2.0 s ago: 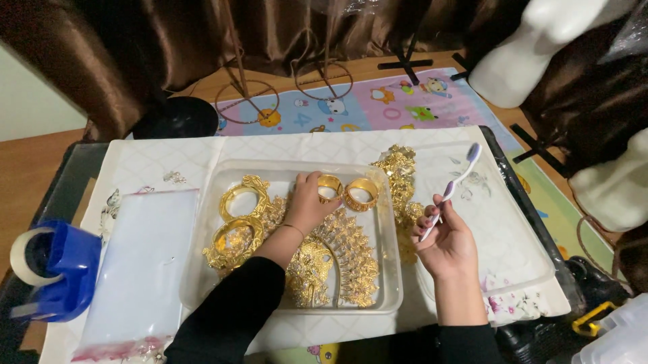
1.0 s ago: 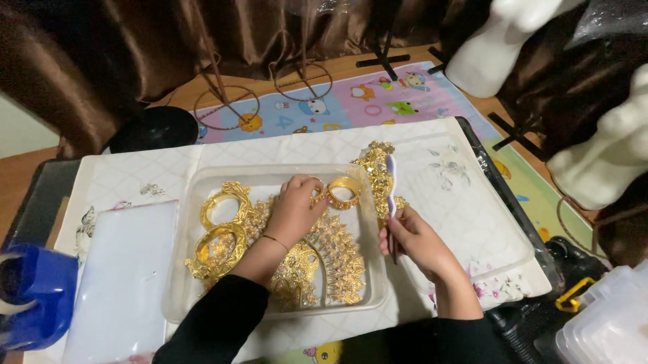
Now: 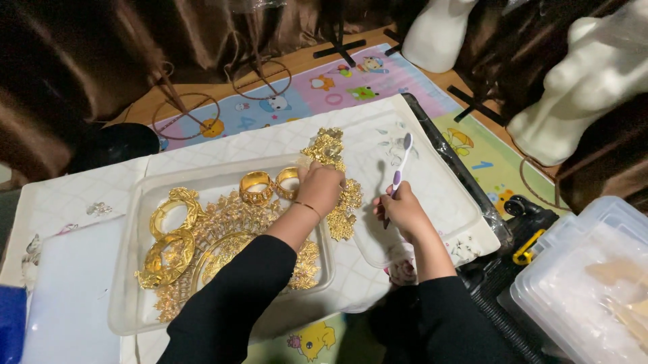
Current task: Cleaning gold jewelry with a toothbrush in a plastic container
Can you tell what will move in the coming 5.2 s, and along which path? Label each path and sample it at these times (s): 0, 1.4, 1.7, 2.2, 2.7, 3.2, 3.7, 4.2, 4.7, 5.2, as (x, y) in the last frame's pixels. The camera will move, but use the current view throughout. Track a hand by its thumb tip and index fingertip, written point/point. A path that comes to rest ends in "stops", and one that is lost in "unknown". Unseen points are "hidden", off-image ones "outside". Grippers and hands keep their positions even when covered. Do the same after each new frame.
purple and white toothbrush: (397, 179) (381, 179) (386, 179) (401, 159) (317, 191) (283, 217) (257, 224) (250, 223) (264, 216) (238, 243)
ornate gold dangling earring: hidden (350, 186) (354, 186) (359, 174) (276, 235) (249, 260) (236, 280) (242, 269) (209, 272) (196, 258)
left hand: (337, 186)/(343, 188) (343, 170)/(347, 174) (349, 172)/(352, 176) (334, 188)/(343, 186) (260, 205)/(280, 207) (221, 235)/(257, 239) (219, 236)/(252, 231) (217, 250)/(239, 239) (177, 258)/(207, 229) (162, 242)/(189, 216)
right hand: (383, 194)/(385, 191) (360, 192)/(366, 190) (372, 180)/(373, 184) (369, 172)/(387, 169) (287, 222)/(307, 210) (261, 247)/(273, 239) (236, 262)/(240, 250) (250, 247)/(237, 238) (269, 228)/(259, 220) (256, 255)/(245, 241)

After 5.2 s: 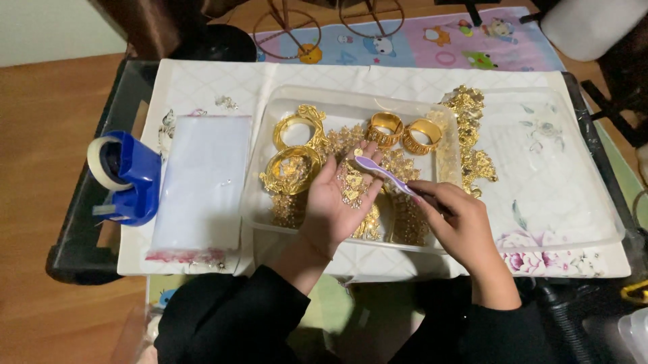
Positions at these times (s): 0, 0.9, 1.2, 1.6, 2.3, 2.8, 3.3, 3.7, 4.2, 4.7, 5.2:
purple and white toothbrush: (402, 186) (403, 184) (401, 189) (404, 188) (404, 186) (408, 186) (414, 180) (406, 185) (413, 184) (402, 191) (392, 197)
ornate gold dangling earring: (352, 183) (358, 184) (358, 183) (359, 183) (364, 184) (360, 179) (357, 174) (359, 177) (354, 172) stops
left hand: (332, 156)/(358, 142) (347, 152)/(370, 139) (345, 154)/(371, 139) (345, 156)/(370, 141) (348, 153)/(372, 149) (350, 156)/(366, 144) (347, 153)/(365, 140) (346, 153)/(367, 139) (339, 154)/(359, 139) (338, 152)/(359, 135) (336, 151)/(360, 132)
right hand: (415, 204)/(411, 187) (419, 198)/(416, 186) (415, 205)/(412, 195) (421, 199)/(422, 192) (419, 198)/(421, 190) (421, 201)/(423, 192) (424, 197)/(426, 191) (417, 201)/(419, 193) (419, 202)/(424, 200) (415, 204)/(419, 201) (407, 212)/(409, 207)

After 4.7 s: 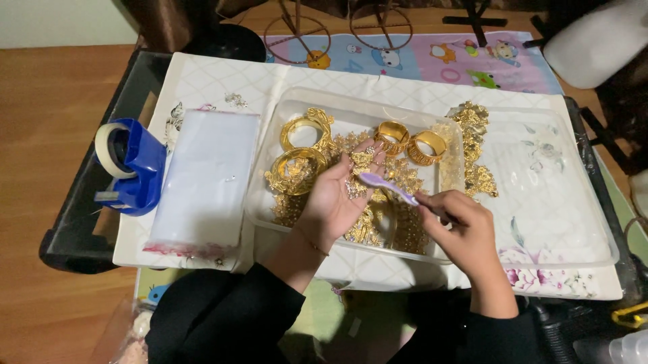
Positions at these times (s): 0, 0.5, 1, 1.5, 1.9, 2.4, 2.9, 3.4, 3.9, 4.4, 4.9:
purple and white toothbrush: (407, 197) (397, 203) (392, 208) (394, 210) (399, 207) (418, 193) (392, 184) (415, 180) (434, 177) (419, 191) (415, 194)
ornate gold dangling earring: (358, 172) (357, 174) (357, 172) (358, 172) (356, 173) (362, 181) (367, 187) (380, 185) (399, 179) (383, 182) (377, 185)
left hand: (345, 155)/(367, 140) (343, 154)/(368, 137) (344, 153)/(368, 136) (343, 151)/(367, 134) (343, 149)/(368, 131) (346, 153)/(370, 133) (363, 164)/(374, 150) (361, 170)/(369, 171) (374, 172)/(389, 184) (374, 151)/(372, 168) (372, 158)/(390, 153)
right hand: (419, 211)/(423, 208) (411, 218)/(413, 214) (408, 222)/(411, 217) (410, 222)/(411, 216) (414, 222)/(413, 216) (397, 208)/(399, 196) (370, 200)/(374, 199) (392, 191)/(396, 196) (407, 185)/(410, 189) (394, 202)/(392, 205) (391, 200)/(389, 197)

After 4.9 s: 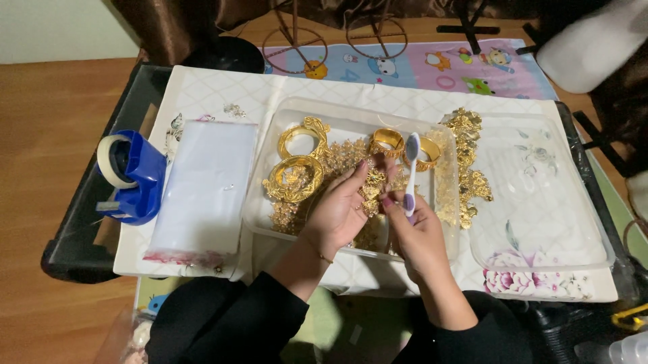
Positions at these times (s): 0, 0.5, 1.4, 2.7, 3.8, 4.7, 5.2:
purple and white toothbrush: (410, 198) (412, 179) (403, 186) (387, 193) (392, 200) (400, 194) (391, 207)
ornate gold dangling earring: (373, 190) (370, 197) (371, 205) (355, 230) (345, 196) (350, 192) (346, 188)
left hand: (367, 164)/(385, 158) (376, 169)/(393, 165) (384, 184)/(388, 178) (364, 160)/(401, 147) (333, 149)/(367, 137) (340, 152)/(373, 140) (346, 158)/(362, 139)
right hand: (387, 204)/(385, 202) (383, 190)/(387, 182) (382, 198)/(383, 182) (365, 204)/(367, 198) (398, 213)/(400, 200) (407, 206)/(409, 194) (403, 218)/(404, 208)

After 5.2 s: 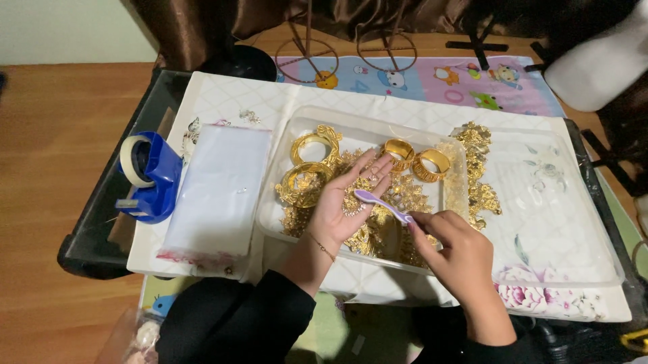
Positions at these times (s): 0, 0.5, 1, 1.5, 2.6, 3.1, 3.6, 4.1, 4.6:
purple and white toothbrush: (401, 216) (393, 222) (392, 225) (394, 234) (391, 237) (395, 232) (397, 222) (410, 201) (401, 208)
left hand: (358, 167)/(374, 150) (352, 165)/(366, 143) (349, 163)/(364, 142) (349, 162)/(366, 141) (357, 164)/(372, 140) (357, 165)/(372, 142) (357, 167)/(372, 145) (346, 162)/(374, 148) (345, 161)/(375, 150)
right hand: (412, 227)/(413, 218) (405, 235)/(405, 224) (405, 238)/(405, 228) (408, 242)/(407, 231) (406, 244)/(403, 234) (407, 241)/(407, 233) (406, 236)/(408, 227) (417, 217)/(421, 210) (405, 222)/(411, 216)

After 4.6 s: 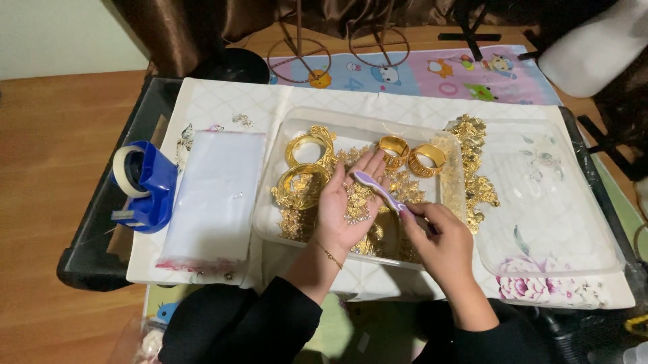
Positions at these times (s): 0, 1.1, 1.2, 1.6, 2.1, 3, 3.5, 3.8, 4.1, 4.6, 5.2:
purple and white toothbrush: (397, 204) (409, 203) (406, 206) (409, 201) (413, 201) (398, 209) (392, 219) (387, 224) (390, 218) (388, 219) (383, 235)
ornate gold dangling earring: (357, 200) (356, 197) (355, 197) (356, 198) (353, 196) (352, 205) (348, 202) (347, 200) stops
left hand: (339, 161)/(368, 148) (354, 168)/(368, 149) (352, 167)/(367, 148) (352, 167)/(368, 148) (348, 165)/(365, 147) (342, 174)/(361, 154) (336, 173)/(357, 151) (334, 172)/(354, 151) (332, 170)/(353, 148) stops
right hand: (401, 218)/(407, 212) (417, 219)/(422, 210) (419, 220)/(423, 211) (415, 216)/(420, 208) (419, 217)/(423, 209) (408, 222)/(411, 212) (406, 228)/(407, 218) (399, 235)/(399, 225) (401, 234)/(400, 224) (401, 234)/(395, 223) (398, 240)/(395, 232)

